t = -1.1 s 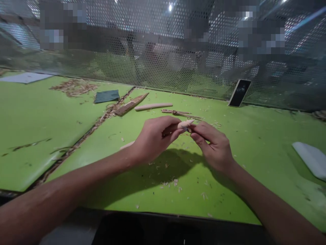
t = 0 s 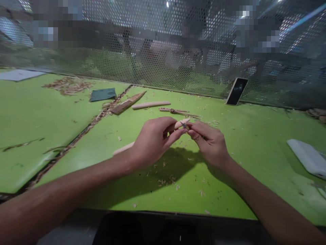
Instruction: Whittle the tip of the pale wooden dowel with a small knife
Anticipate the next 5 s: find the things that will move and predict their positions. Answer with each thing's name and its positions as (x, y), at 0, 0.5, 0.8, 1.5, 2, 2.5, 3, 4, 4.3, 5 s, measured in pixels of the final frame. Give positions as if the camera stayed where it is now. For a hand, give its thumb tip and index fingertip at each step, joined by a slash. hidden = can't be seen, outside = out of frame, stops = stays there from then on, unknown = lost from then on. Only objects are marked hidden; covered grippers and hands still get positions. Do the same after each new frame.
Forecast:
pale wooden dowel with a carved tip: (152, 136) (150, 137) (149, 138) (149, 138) (148, 137) (147, 139) (149, 136) (151, 137) (148, 137) (145, 128)
small carving knife: (194, 131) (192, 130) (192, 131) (192, 133) (190, 131) (190, 133) (191, 131) (203, 124) (200, 127) (192, 132)
left hand: (186, 129)/(177, 134) (187, 130)/(178, 133) (187, 130)/(176, 133) (189, 128)/(173, 137) (183, 128)/(173, 135) (186, 127)/(171, 138) (184, 127)/(174, 135) (186, 127)/(175, 136) (178, 131)/(169, 136) (175, 132)/(172, 131)
right hand: (186, 132)/(179, 129) (182, 135)/(176, 131) (181, 136)/(175, 129) (180, 135)/(174, 128) (179, 133)/(175, 127) (179, 134)/(176, 128) (182, 131)/(176, 126) (193, 126)/(194, 128) (188, 126)/(190, 130) (181, 134)/(183, 135)

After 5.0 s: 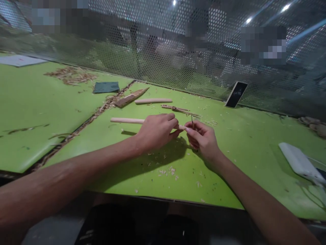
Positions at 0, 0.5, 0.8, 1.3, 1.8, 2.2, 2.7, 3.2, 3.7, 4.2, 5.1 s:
pale wooden dowel with a carved tip: (148, 122) (147, 126) (150, 123) (149, 120) (151, 117) (151, 115) (155, 122) (154, 127) (152, 129) (150, 128) (145, 129)
small carving knife: (193, 128) (196, 130) (197, 129) (195, 130) (190, 127) (193, 127) (195, 126) (193, 127) (193, 126) (201, 129) (195, 124)
left hand: (176, 129)/(173, 128) (177, 128)/(176, 126) (177, 128)/(172, 126) (175, 125)/(173, 124) (174, 121)/(175, 121) (175, 122)/(176, 122) (176, 125)/(177, 124) (176, 127)/(180, 125) (174, 126)/(177, 126) (178, 130)/(178, 129) (172, 132)/(172, 131)
right hand: (183, 129)/(184, 131) (183, 126)/(186, 130) (185, 126)/(188, 130) (187, 122)/(187, 122) (179, 127)/(182, 128) (180, 130)/(184, 128) (182, 130)/(186, 126) (182, 129)/(185, 127) (184, 125)/(185, 125) (193, 117)/(190, 117) (189, 128)/(189, 121)

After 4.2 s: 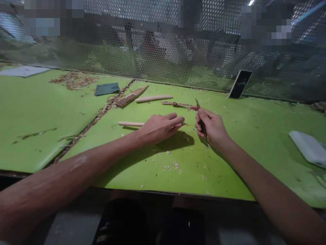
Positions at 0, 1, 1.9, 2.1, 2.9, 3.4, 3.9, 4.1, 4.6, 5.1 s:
pale wooden dowel with a carved tip: (151, 125) (147, 126) (147, 127) (147, 126) (145, 129) (147, 131) (149, 131) (149, 132) (151, 133) (153, 132)
small carving knife: (202, 122) (196, 117) (197, 117) (195, 116) (194, 122) (187, 133) stops
left hand: (180, 125)/(179, 124) (174, 127)/(174, 127) (173, 128)/(176, 127) (175, 128)/(176, 128) (172, 126)/(173, 127) (174, 126)/(174, 127) (174, 124)/(174, 128) (174, 124)/(173, 128) (171, 124)/(171, 129) (171, 125)/(172, 128)
right hand: (194, 110)/(190, 111) (190, 123)/(190, 115) (194, 124)/(191, 113) (193, 123)/(190, 114) (187, 122)/(188, 121) (181, 130)/(183, 135) (183, 129)/(184, 130) stops

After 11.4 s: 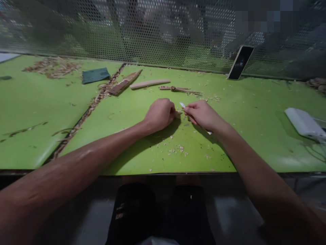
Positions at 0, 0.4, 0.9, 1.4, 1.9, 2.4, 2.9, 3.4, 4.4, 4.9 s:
small carving knife: (194, 118) (188, 116) (186, 115) (187, 114) (187, 114) (187, 114) (187, 114) (188, 113) (188, 114) (186, 116)
right hand: (183, 109)/(188, 118) (183, 114)/(183, 121) (186, 116)/(183, 118) (184, 114)/(185, 115) (184, 113)/(186, 115) (183, 114)/(186, 115) (184, 114)/(186, 117) (185, 114)/(188, 117) (184, 115)/(186, 120) (181, 113)/(183, 121)

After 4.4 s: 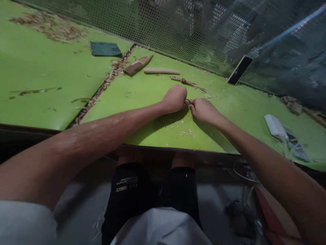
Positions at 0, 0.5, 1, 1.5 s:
pale wooden dowel with a carved tip: (165, 105) (164, 105) (163, 105) (176, 97)
small carving knife: (195, 106) (195, 107) (206, 106) (216, 90)
left hand: (182, 101)/(182, 104) (182, 102)/(182, 104) (185, 104)/(183, 105) (195, 91)/(195, 93)
right hand: (191, 106)/(191, 111) (190, 104)/(191, 111) (198, 99)/(199, 106) (208, 90)/(205, 95)

